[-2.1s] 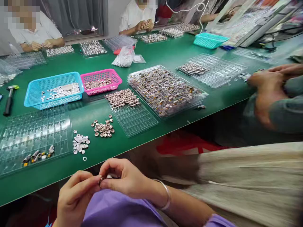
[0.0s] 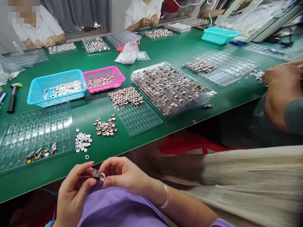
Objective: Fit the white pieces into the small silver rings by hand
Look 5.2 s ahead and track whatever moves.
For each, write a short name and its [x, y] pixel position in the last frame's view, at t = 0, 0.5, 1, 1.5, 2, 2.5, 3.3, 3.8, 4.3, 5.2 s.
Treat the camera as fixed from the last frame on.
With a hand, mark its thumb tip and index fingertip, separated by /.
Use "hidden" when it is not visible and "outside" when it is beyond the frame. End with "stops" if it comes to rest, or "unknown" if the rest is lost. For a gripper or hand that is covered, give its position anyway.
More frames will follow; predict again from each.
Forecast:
white and rose-gold earbud: [99, 175] [102, 175] [103, 179] [104, 178] [104, 176] [105, 175] [100, 178] [101, 179] [102, 181] [101, 182]
left hand: [93, 177]/[91, 166] [101, 178]/[98, 183] [103, 177]/[96, 184] [102, 179]/[94, 179] unknown
right hand: [104, 188]/[101, 176] [102, 187]/[101, 174] [100, 196]/[103, 178] [100, 196]/[100, 182] [101, 197]/[102, 184] [101, 184]/[103, 174] [106, 179]/[94, 175] [108, 178]/[100, 178] [108, 175]/[101, 182] [108, 180]/[101, 183]

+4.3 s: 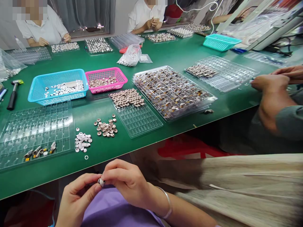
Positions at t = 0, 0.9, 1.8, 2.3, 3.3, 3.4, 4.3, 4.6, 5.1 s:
white and rose-gold earbud: [101, 182] [101, 183] [103, 185] [103, 184] [103, 190] [103, 190] [101, 185] stops
left hand: [100, 185]/[101, 179] [102, 187]/[101, 182] [101, 190]/[104, 183] [99, 190]/[103, 183] [99, 192]/[105, 195] [99, 193]/[105, 195] [95, 190]/[101, 187] [97, 191]/[101, 188] [96, 191]/[104, 186]
right hand: [108, 176]/[100, 183] [107, 181]/[100, 184] [109, 186]/[102, 184] [110, 183]/[102, 182] [106, 190]/[106, 193] [106, 191]/[106, 194] [109, 186]/[101, 186] [108, 188]/[102, 189] [108, 188]/[101, 186]

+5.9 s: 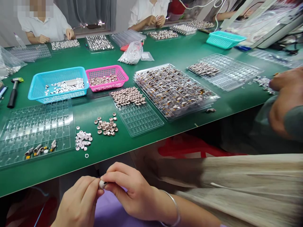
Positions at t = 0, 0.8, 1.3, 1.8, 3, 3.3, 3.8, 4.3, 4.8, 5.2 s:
white and rose-gold earbud: [102, 185] [104, 187] [104, 189] [106, 182] [134, 103] hidden hidden hidden hidden hidden
open earbud with yellow battery: [54, 145] [54, 145] [54, 145] [54, 145] [54, 145] [54, 145] [75, 157] [97, 167] [100, 170] [104, 175]
left hand: [98, 187]/[103, 185] [100, 190]/[105, 198] [100, 191]/[102, 203] [103, 187]/[109, 188] [67, 164]/[67, 160] [43, 151]/[44, 151] [76, 157]/[75, 162] [95, 173]/[93, 166] [93, 177]/[91, 174] [91, 180]/[91, 178]
right hand: [109, 185]/[100, 184] [114, 186]/[105, 192] [114, 188]/[105, 195] [113, 182]/[103, 183] [135, 105]/[132, 105] [125, 129]/[124, 130] [99, 162]/[92, 162] [102, 168]/[95, 164] [103, 172]/[96, 170] [102, 175]/[100, 178]

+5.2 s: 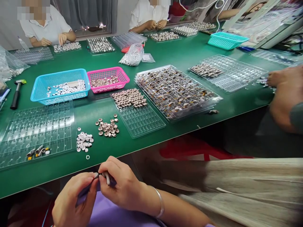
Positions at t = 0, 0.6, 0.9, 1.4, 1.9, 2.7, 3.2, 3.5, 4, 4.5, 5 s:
open earbud with yellow battery: [105, 177] [104, 174] [100, 172] [99, 175] [108, 166] [110, 165] [104, 174] [105, 176] [103, 173] [103, 174] [99, 180]
thin white ring: hidden hidden hidden [96, 174] [83, 156] stops
small white disc: hidden hidden hidden hidden hidden [84, 146] [91, 161] [93, 168] [97, 173] [97, 174] [96, 180]
left hand: [92, 182]/[92, 180] [95, 180]/[96, 177] [94, 176]/[97, 176] [93, 176]/[97, 178] [81, 158]/[80, 160] [82, 146]/[83, 150] [90, 165]/[95, 159] [94, 172]/[97, 165] [98, 178]/[100, 171] [94, 179]/[93, 166] [91, 186]/[89, 180]
right hand: [103, 177]/[101, 180] [100, 175]/[103, 176] [97, 173]/[102, 173] [96, 176]/[100, 175] [106, 160]/[111, 163] [106, 165]/[111, 164] [103, 178]/[104, 178] [104, 178]/[105, 180] [103, 174]/[104, 176] [102, 175]/[105, 178] [98, 183]/[101, 183]

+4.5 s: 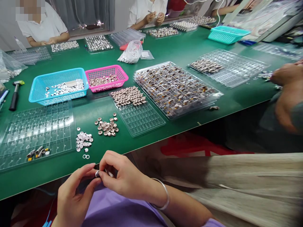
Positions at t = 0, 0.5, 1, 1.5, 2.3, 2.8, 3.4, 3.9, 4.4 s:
open earbud with yellow battery: [102, 173] [98, 180] [96, 175] [97, 176] [101, 173] [100, 174] [102, 180] [110, 169] [121, 154]
small white disc: [97, 173] [96, 180] hidden hidden hidden hidden hidden hidden hidden
left hand: [95, 179]/[92, 166] [91, 186]/[88, 180] [90, 180]/[85, 173] [90, 177]/[94, 174] [95, 174]/[96, 169] [99, 179]/[96, 184] [100, 179]/[95, 183] [107, 173]/[107, 175] [100, 129]/[103, 132]
right hand: [102, 175]/[105, 177] [98, 183]/[100, 182] [96, 180]/[97, 172] [99, 185]/[99, 172] [105, 179]/[101, 169] [103, 186]/[98, 172] [105, 190]/[102, 178] [109, 171]/[109, 172] [119, 154]/[120, 156]

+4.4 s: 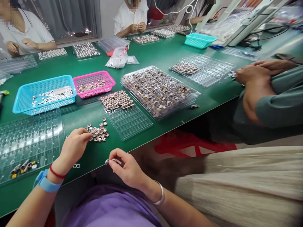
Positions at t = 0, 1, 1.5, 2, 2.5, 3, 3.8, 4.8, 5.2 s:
open earbud with yellow battery: [111, 161] [102, 173] [102, 175] [101, 177] [100, 178] [98, 178] [94, 177] [86, 183] [93, 183]
small round metallic cap: [91, 136] [93, 171] [94, 177] [93, 179] [91, 182] [90, 185] [87, 181] [84, 183] hidden
left hand: [90, 137]/[94, 139] [94, 176]/[94, 169] [96, 183]/[95, 175] [94, 185]/[92, 179] [88, 189]/[90, 184] [89, 190]/[91, 186] [88, 185]/[86, 179] [84, 186]/[85, 179] [91, 187]/[90, 180]
right hand: [109, 161]/[111, 163] [101, 174]/[101, 175] [99, 177]/[101, 179] [98, 181]/[99, 181] [92, 186]/[97, 180] [90, 186]/[94, 181] [86, 182]/[90, 180] [87, 185]/[87, 184] [95, 185]/[87, 184]

